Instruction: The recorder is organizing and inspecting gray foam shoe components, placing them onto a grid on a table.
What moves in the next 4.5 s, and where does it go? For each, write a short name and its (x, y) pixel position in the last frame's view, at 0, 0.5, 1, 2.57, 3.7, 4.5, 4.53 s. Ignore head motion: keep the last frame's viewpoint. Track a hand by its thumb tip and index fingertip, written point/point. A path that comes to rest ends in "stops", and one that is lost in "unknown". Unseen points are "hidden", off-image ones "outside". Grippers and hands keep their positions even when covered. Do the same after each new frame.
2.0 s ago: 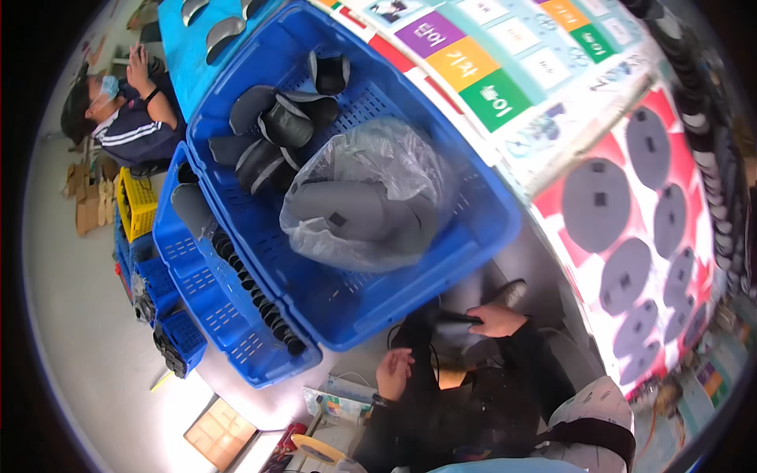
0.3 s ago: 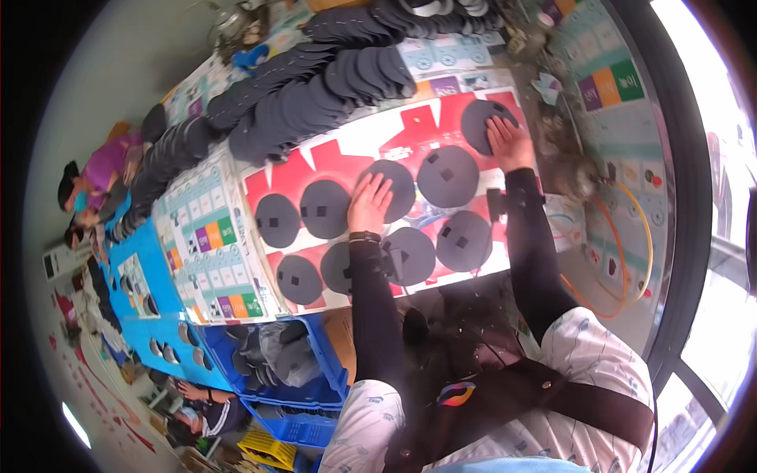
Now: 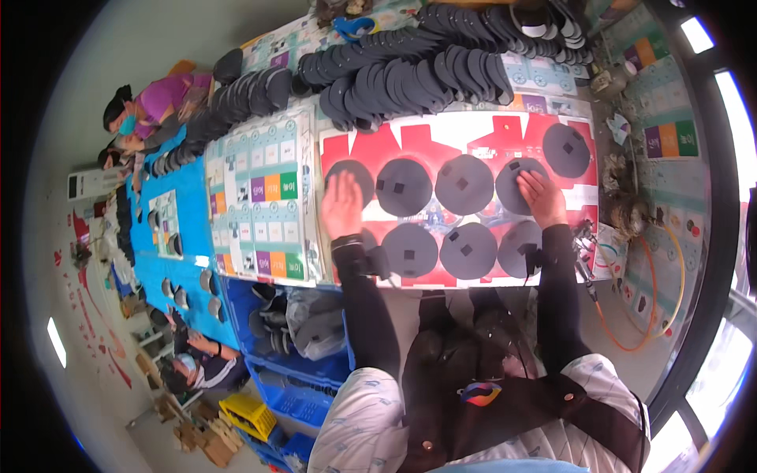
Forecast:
spray gun with hoses: (583, 246) (583, 246) (579, 243) (315, 285) (341, 295) (346, 296) (352, 294)
left hand: (329, 189)/(332, 174) (375, 198)/(388, 186) (332, 310)/(341, 296) (312, 325)/(315, 317) stops
right hand: (542, 174)/(531, 167) (477, 204)/(465, 198) (579, 257)/(585, 239) (351, 269)/(353, 264) (372, 276)/(376, 270) (386, 286)/(385, 276) (391, 288)/(391, 277)

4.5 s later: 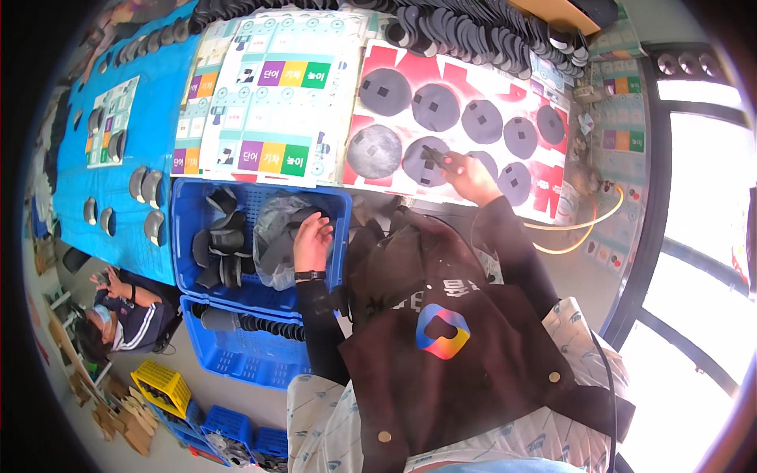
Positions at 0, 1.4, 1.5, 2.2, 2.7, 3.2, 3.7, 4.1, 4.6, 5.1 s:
spray gun with hoses: (439, 158) (471, 178) (465, 179) (467, 181) (504, 187) (500, 186) (506, 193) (515, 189) (496, 200) (537, 201)
left hand: (315, 223)/(318, 214) (334, 218)/(336, 210) (335, 217)/(338, 209) (332, 215)/(335, 208) (339, 210)/(341, 201) (352, 207)/(355, 199) (357, 205)/(360, 198) (362, 198)/(364, 191) stops
right hand: (448, 173)/(444, 166) (479, 180)/(475, 176) (474, 184)/(469, 181) (474, 187)/(472, 184) (509, 192)/(505, 191) (509, 190)/(503, 188) (515, 198)/(510, 197) (523, 196)/(518, 192) (506, 206)/(498, 203) (541, 204)/(538, 204)

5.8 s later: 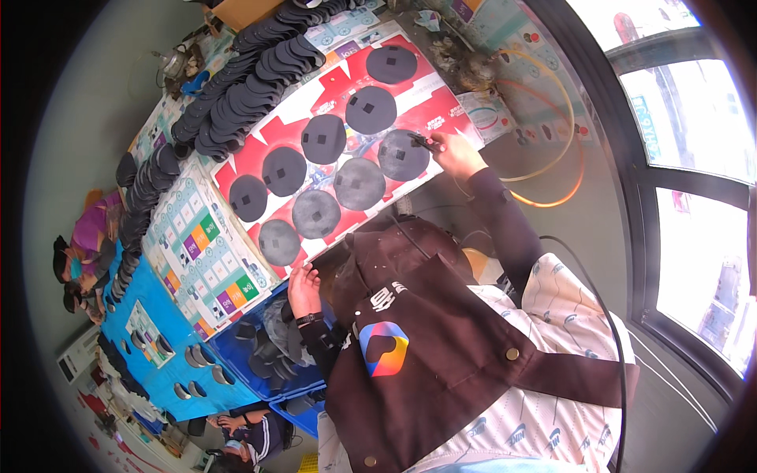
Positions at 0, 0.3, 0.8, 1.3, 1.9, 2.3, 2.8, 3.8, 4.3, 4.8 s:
spray gun with hoses: (427, 143) (426, 148) (442, 151) (436, 171) (390, 165) (241, 193) (243, 198) (250, 176) (253, 187) (267, 168)
left hand: (299, 271)/(302, 262) (301, 264)/(304, 255) (303, 265)/(304, 259) (307, 271)/(309, 262) (313, 272)/(313, 263) (289, 285)/(290, 278) (282, 304)/(282, 298) stops
right hand: (436, 147)/(433, 146) (436, 149)/(433, 147) (448, 159)/(444, 160) (446, 173)/(443, 172) (401, 181)/(391, 173) (250, 198)/(249, 193) (246, 198)/(242, 194) (255, 180)/(257, 173) (256, 190)/(253, 181) (276, 173)/(273, 171)

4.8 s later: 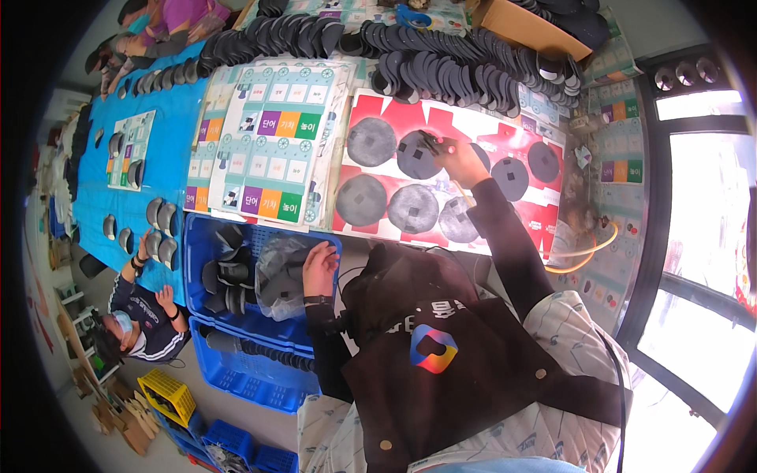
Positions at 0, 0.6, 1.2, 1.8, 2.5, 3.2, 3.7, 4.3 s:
spray gun with hoses: (436, 145) (441, 164) (461, 151) (457, 164) (480, 168) (485, 174) (506, 168) (506, 191)
right hand: (443, 157)/(436, 151) (452, 167)/(447, 165) (467, 159)/(463, 156) (459, 170)/(457, 167) (483, 175)/(479, 170) (491, 182)/(489, 175) (509, 174)/(509, 170) (515, 194)/(512, 190)

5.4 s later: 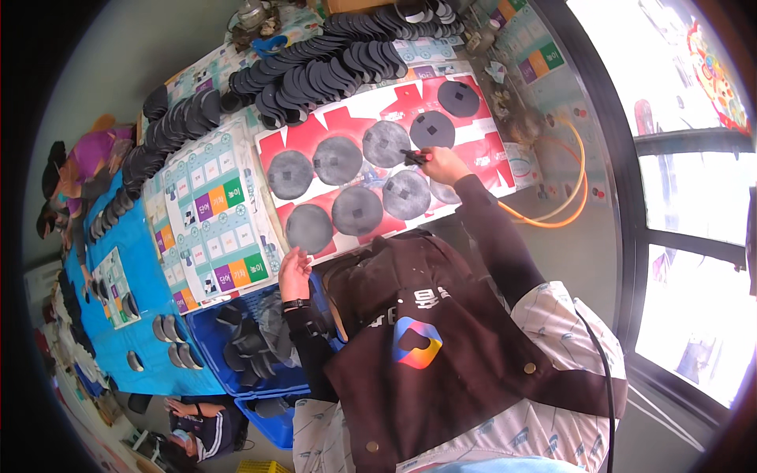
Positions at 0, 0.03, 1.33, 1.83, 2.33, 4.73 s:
spray gun with hoses: (415, 157) (420, 155) (463, 128) (474, 121) (470, 133) (489, 87)
left hand: (294, 258)/(297, 250) (293, 256)/(296, 248) (338, 276)/(338, 268) (335, 272)/(335, 263) unknown
right hand: (423, 159)/(420, 157) (428, 156)/(425, 155) (459, 134)/(454, 131) (469, 129)/(466, 127) (468, 134)/(463, 139) (483, 96)/(481, 95)

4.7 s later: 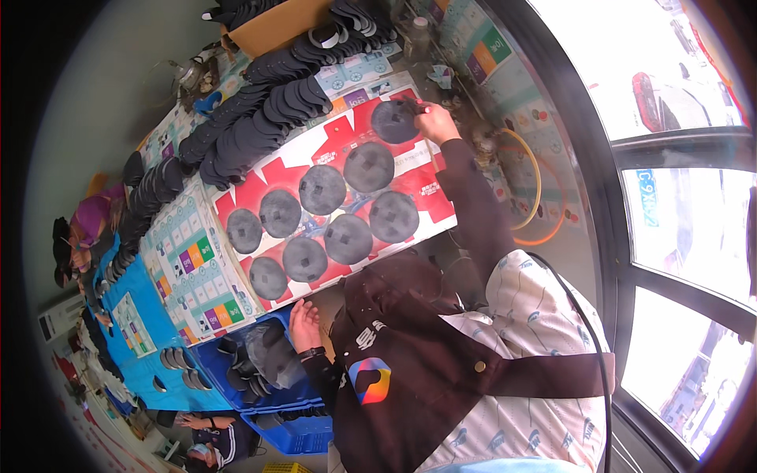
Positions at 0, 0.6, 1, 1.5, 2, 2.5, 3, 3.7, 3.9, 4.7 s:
spray gun with hoses: (415, 109) (432, 122) (432, 128) (426, 129) (438, 117) (459, 179) (457, 189) stops
left hand: (301, 308)/(301, 301) (303, 307)/(304, 299) (300, 312)/(302, 304) (298, 309)/(300, 301) (302, 311)/(303, 303) (294, 314)/(292, 307) (254, 275)/(249, 269) (258, 276)/(256, 269) (256, 269)/(256, 270) (259, 269)/(258, 270)
right hand: (418, 117)/(419, 115) (436, 129)/(436, 128) (436, 141)/(438, 143) (430, 138)/(429, 137) (443, 126)/(441, 115) (454, 188)/(459, 165) (391, 227)/(384, 215) (315, 246)/(309, 237) (300, 251)/(291, 247) (289, 265)/(283, 268)

